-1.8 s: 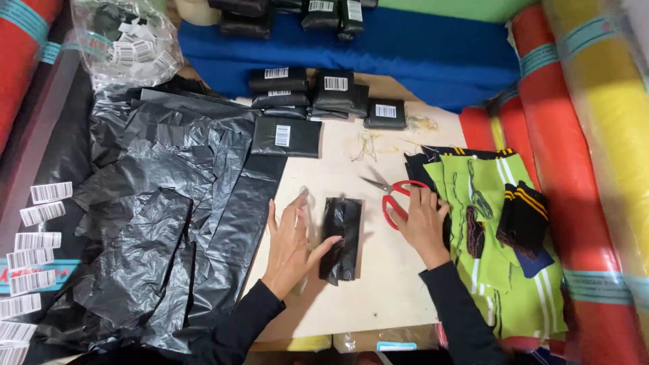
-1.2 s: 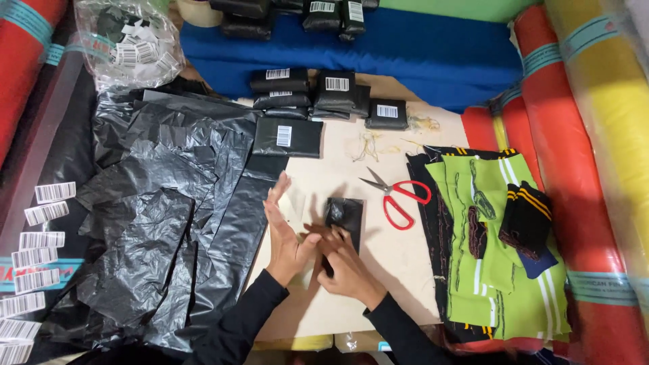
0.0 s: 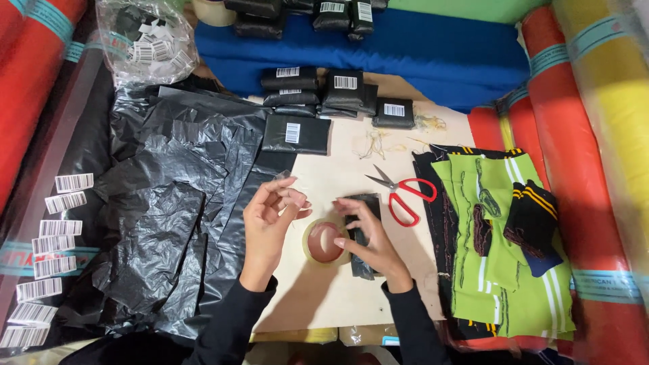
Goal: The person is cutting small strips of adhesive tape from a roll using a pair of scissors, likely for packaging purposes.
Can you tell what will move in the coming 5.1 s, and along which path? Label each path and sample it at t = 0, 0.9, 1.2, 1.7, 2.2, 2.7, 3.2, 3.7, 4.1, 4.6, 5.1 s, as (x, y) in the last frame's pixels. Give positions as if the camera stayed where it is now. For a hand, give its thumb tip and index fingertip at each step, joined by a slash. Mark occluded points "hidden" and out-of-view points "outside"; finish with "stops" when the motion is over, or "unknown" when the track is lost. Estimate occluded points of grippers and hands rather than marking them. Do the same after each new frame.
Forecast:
left hand: (300, 202)/(293, 181) (280, 206)/(281, 185) (277, 205)/(278, 183) (280, 210)/(277, 184) (280, 211)/(245, 179) (245, 223)/(237, 204) (319, 249)/(322, 209) (327, 260)/(321, 207) (322, 247)/(317, 209) (314, 240)/(313, 216) (309, 244)/(313, 248)
right hand: (332, 241)/(338, 200) (342, 227)/(349, 212) (347, 231)/(350, 214) (380, 223)/(352, 215) (365, 225)/(356, 212) (359, 219)/(363, 200) (340, 216)/(319, 217) (338, 224)/(333, 200) (331, 247)/(327, 224) (328, 230)/(326, 224) (332, 226)/(327, 227)

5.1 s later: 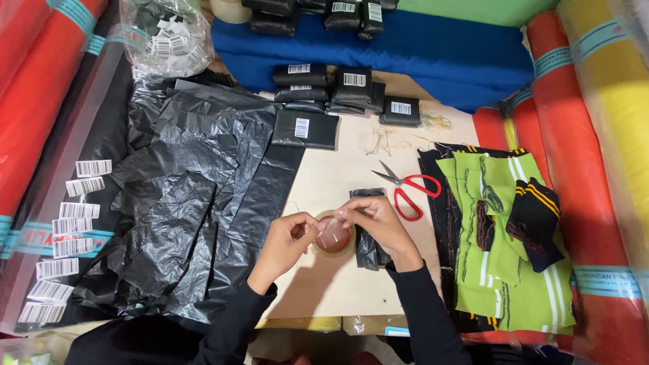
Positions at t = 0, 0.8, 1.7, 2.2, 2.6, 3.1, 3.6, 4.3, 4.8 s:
red-handled scissors: (407, 188) (407, 188) (407, 188) (407, 188) (407, 188) (406, 186) (424, 203) (361, 286) (359, 279)
left hand: (317, 231)/(321, 235) (315, 230)/(319, 233) (316, 232)/(320, 234) (318, 234)/(320, 236) (308, 229)/(313, 230) (311, 228)/(319, 227) (313, 231)/(315, 225) (335, 243)/(321, 246) (335, 246)/(325, 247)
right hand: (339, 213)/(335, 215) (341, 215)/(338, 198) (348, 212)/(346, 194) (349, 208)/(355, 189) (413, 217)/(419, 210) (410, 204)/(417, 185) (413, 221)/(425, 204) (352, 307)/(346, 281) (349, 299)/(344, 276)

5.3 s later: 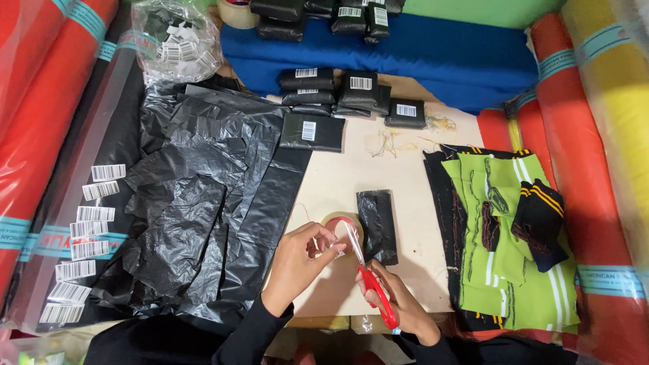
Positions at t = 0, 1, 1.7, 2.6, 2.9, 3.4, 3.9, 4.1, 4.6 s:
red-handled scissors: (369, 278) (372, 280) (371, 278) (374, 277) (371, 282) (370, 287) (377, 295) (402, 264) (431, 238)
left hand: (343, 245)/(331, 246) (345, 247)/(334, 246) (346, 246)/(334, 245) (328, 235)/(315, 202) (327, 235)/(263, 189) (337, 245)/(283, 185) (329, 235)/(269, 191) (320, 228)/(263, 193) (314, 232)/(257, 197)
right hand: (363, 290)/(355, 279) (365, 283)/(360, 284) (362, 283)/(362, 287) (362, 289)/(372, 283) (359, 298)/(377, 291) (366, 301)/(371, 285) (377, 305)/(379, 288) (397, 269)/(402, 258) (353, 266)/(367, 235)

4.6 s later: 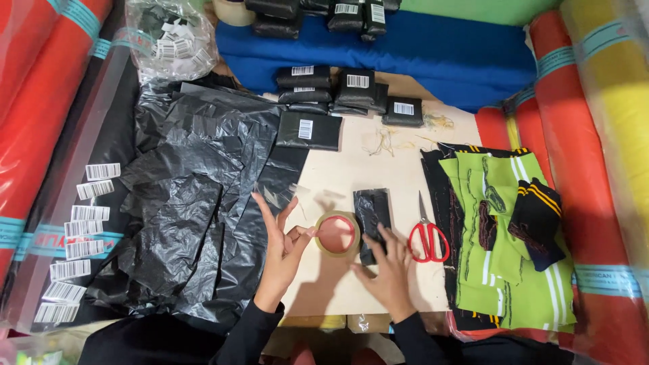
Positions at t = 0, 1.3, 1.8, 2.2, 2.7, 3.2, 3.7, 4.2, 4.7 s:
red-handled scissors: (426, 231) (426, 231) (426, 231) (426, 231) (426, 231) (426, 231) (422, 238) (440, 249) (382, 283)
unlabelled black plastic-wrapped package: (372, 225) (403, 189) stops
left hand: (309, 231)/(251, 195) (319, 235)/(276, 194) (314, 245)/(302, 208) (312, 250)/(310, 226) (305, 240)/(322, 245) (321, 245)/(330, 245) (326, 244)/(335, 241) (317, 240)/(332, 242) (331, 253)/(337, 248)
right hand: (349, 264)/(363, 234) (350, 240)/(361, 228) (368, 225)/(374, 215) (361, 226)/(370, 215) (361, 229)/(369, 217) (364, 229)/(378, 215) (418, 244)/(436, 231) (429, 261)/(434, 246) (396, 303)/(390, 272)

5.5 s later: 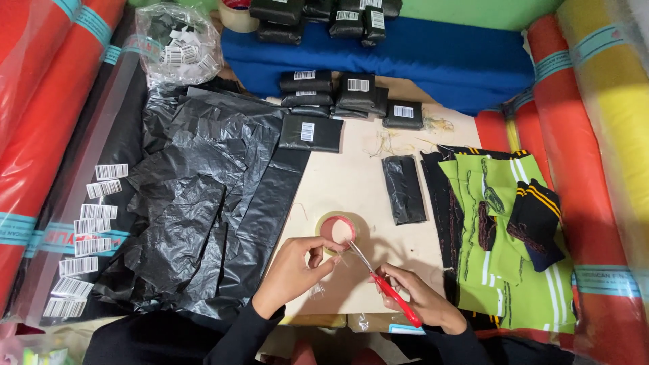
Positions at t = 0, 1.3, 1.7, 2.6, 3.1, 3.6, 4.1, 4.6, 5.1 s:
left hand: (337, 260)/(343, 254) (340, 261)/(343, 256) (339, 262)/(344, 257) (341, 260)/(286, 193) (328, 244)/(268, 194) (319, 241)/(273, 199) (333, 255)/(292, 209) (342, 248)/(321, 210) (328, 240)/(310, 207)
right hand: (377, 302)/(373, 285) (375, 294)/(369, 288) (375, 295)/(371, 288) (385, 296)/(382, 280) (386, 298)/(383, 285) (379, 279)/(384, 268) (362, 264)/(358, 263) (359, 247)/(355, 246) (368, 254)/(366, 249)

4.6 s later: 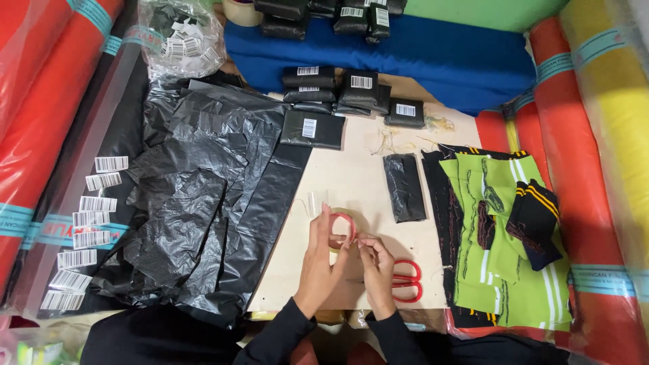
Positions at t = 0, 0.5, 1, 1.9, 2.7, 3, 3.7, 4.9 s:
red-handled scissors: (398, 281) (398, 281) (398, 281) (398, 281) (398, 281) (398, 281) (389, 281) (375, 309)
left hand: (344, 244)/(324, 206) (331, 237)/(313, 203) (322, 247)/(288, 213) (307, 245)/(287, 209) (318, 247)/(299, 204) (324, 247)/(327, 219) (332, 249)/(336, 232) (350, 248)/(333, 211)
right hand: (360, 244)/(356, 243) (369, 251)/(367, 247) (375, 225)/(371, 225) (363, 229)/(368, 230) (363, 231)/(394, 206) (365, 227)/(366, 221) (402, 293)/(398, 271) (363, 319)/(356, 306)

